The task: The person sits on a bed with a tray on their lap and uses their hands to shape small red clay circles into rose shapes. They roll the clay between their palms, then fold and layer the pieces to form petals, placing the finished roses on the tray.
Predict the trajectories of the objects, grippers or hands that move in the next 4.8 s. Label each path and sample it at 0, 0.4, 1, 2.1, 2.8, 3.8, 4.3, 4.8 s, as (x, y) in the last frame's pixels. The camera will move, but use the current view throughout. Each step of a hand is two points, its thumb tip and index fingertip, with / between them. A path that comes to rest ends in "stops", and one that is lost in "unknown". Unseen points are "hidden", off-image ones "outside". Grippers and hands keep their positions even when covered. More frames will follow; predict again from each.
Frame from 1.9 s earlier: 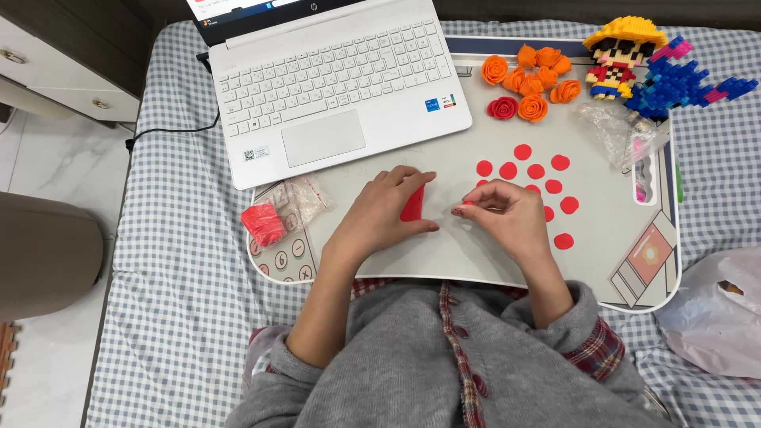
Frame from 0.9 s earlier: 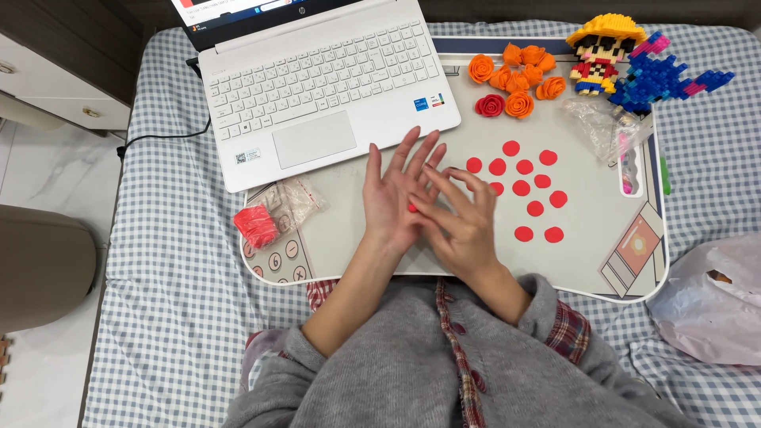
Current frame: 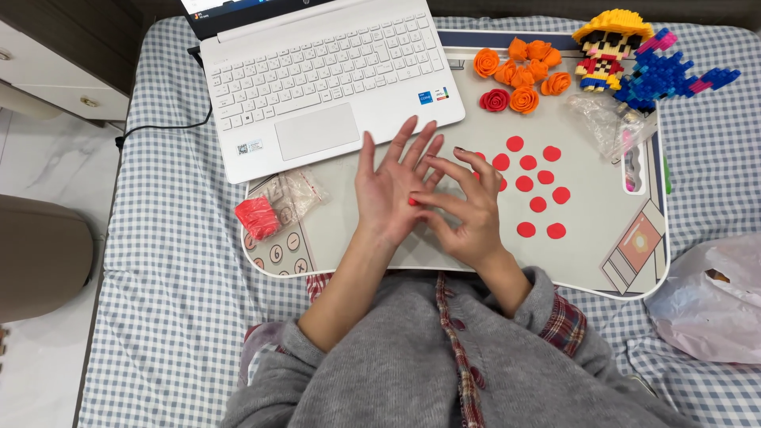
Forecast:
red clay lump: (410, 207) (410, 207) (410, 207) (399, 193) (400, 202) stops
small red clay piece: (413, 201) (452, 181) (451, 186) (439, 192) hidden (400, 205) (401, 202) (442, 182)
left hand: (364, 133)/(415, 121) (437, 172)/(455, 174) (446, 185)/(447, 187) (396, 199)/(406, 188) (366, 133)/(429, 117) (341, 134)/(413, 122) (356, 130)/(420, 125) (439, 200)/(439, 175)
right hand: (412, 214)/(412, 198) (448, 183)/(454, 173) (448, 186)/(447, 175) (438, 189)/(447, 184) (402, 219)/(403, 199) (412, 241)/(405, 210) (405, 203)/(403, 196) (445, 181)/(444, 180)

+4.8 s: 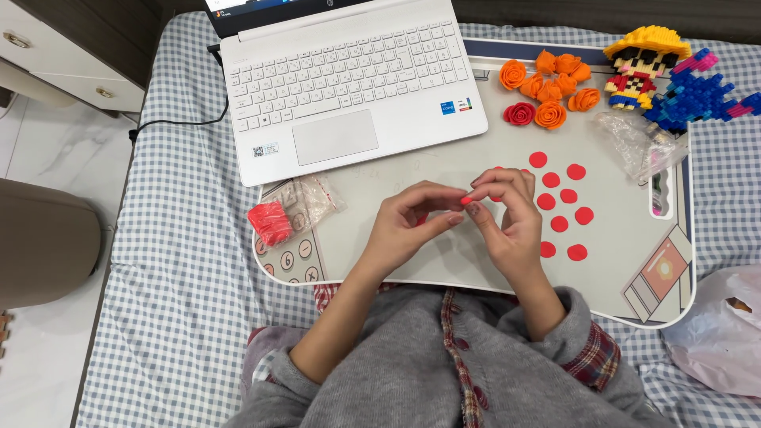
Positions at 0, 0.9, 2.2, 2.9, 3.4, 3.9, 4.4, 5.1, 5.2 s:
small red clay piece: (466, 201) (470, 204) (461, 213) (464, 212) (462, 210) (466, 206) (457, 199) (503, 154) (505, 154)
left hand: (462, 220)/(464, 194) (465, 219)/(461, 196) (457, 218)/(464, 168) (460, 220)/(469, 162) (456, 219)/(466, 160) (460, 214)/(466, 150) (459, 208)/(452, 135) (441, 207)/(440, 146) (433, 214)/(433, 158)
right hand: (470, 200)/(468, 199) (474, 201)/(471, 202) (463, 211)/(464, 208) (466, 209)/(466, 208) (465, 211)/(465, 207) (460, 212)/(466, 195) (478, 191)/(472, 183) (515, 160)/(515, 156) (518, 157)/(517, 154)

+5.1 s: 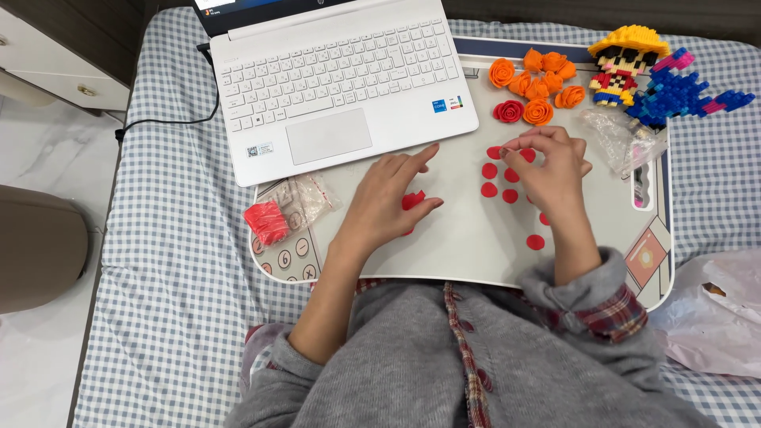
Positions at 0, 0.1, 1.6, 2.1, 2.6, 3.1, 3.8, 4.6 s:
red clay lump: (411, 203) (411, 203) (425, 230) (419, 203) (417, 205) (436, 213) (443, 217) (423, 208)
small red clay piece: hidden hidden (478, 195) (465, 206) (463, 204) (459, 205) (452, 208) (465, 193)
left hand: (437, 205)/(435, 147) (429, 211)/(427, 157) (455, 220)/(458, 162) (434, 208)/(438, 177) (439, 221)/(441, 178) (439, 230)/(451, 165) (439, 232)/(460, 173) (439, 206)/(436, 163)
right hand: (506, 157)/(506, 154) (509, 155)/(508, 152) (479, 194)/(470, 198) (468, 210)/(465, 200) (468, 206)/(462, 198) (441, 215)/(438, 202) (454, 209)/(448, 202) (480, 185)/(468, 187)

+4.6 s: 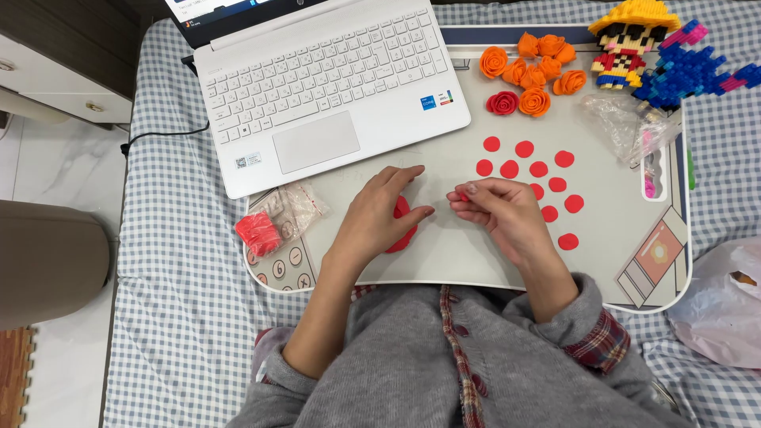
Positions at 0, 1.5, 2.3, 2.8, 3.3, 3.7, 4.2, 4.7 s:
small red clay piece: (454, 196) hidden (424, 229) (459, 220) (460, 215) (464, 225) (467, 222) (461, 227)
left hand: (424, 213)/(419, 168) (378, 173)/(432, 156) (386, 174)/(441, 160) (451, 210)/(464, 189) (456, 223)/(457, 206) (461, 233)/(459, 200) (460, 232)/(458, 194) (454, 232)/(458, 193)
right hand: (469, 188)/(458, 189) (431, 286)/(419, 254) (423, 258)/(423, 235) (461, 224)/(463, 217) (469, 220)/(468, 209) (465, 224)/(463, 216) (473, 217)/(470, 218) (461, 227)/(460, 218)

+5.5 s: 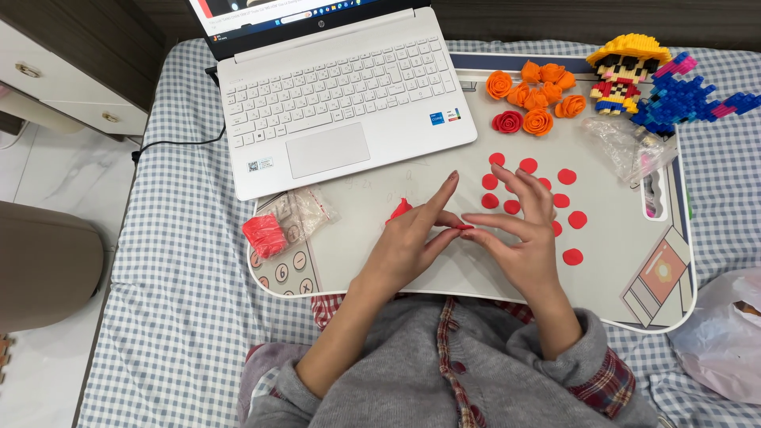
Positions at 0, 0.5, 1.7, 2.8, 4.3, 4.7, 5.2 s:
red clay lump: (400, 210) (400, 210) (400, 210) (400, 210) (401, 221) (415, 225) (423, 226)
small red clay piece: (465, 227) (464, 226) (462, 225) (462, 223) (580, 191) stops
left hand: (456, 227)/(458, 178) (457, 229)/(450, 174) (459, 232)/(439, 170) (460, 233)/(434, 166) (425, 231)/(415, 184) (437, 242)/(421, 164) (432, 242)/(445, 180)
right hand: (462, 226)/(466, 213) (461, 231)/(467, 208) (463, 225)/(465, 226) (463, 225)/(462, 216) (606, 193)/(601, 186) (463, 223)/(457, 197) (439, 225)/(437, 217)

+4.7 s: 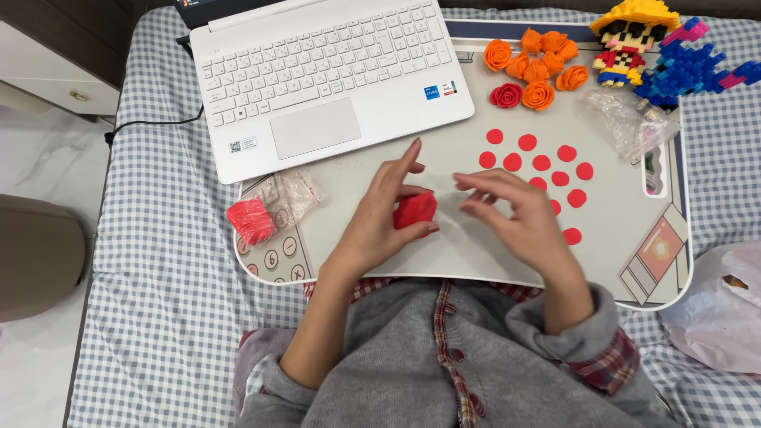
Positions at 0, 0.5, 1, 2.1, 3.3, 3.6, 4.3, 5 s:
red clay lump: (415, 210) (423, 211) (427, 211) (402, 193) (402, 193) (402, 193) hidden hidden
left hand: (435, 226)/(418, 142) (429, 225)/(444, 160) (436, 227)/(448, 159) (425, 211)/(422, 155) (404, 146)/(411, 121) (375, 136)/(421, 114) (353, 138)/(412, 115) (415, 148)/(446, 136)
right hand: (462, 205)/(456, 177) (436, 208)/(434, 200) (454, 197)/(449, 188) (435, 217)/(432, 199) (429, 210)/(433, 197) (411, 207)/(411, 198) (413, 238)/(408, 217) (437, 204)/(440, 192)

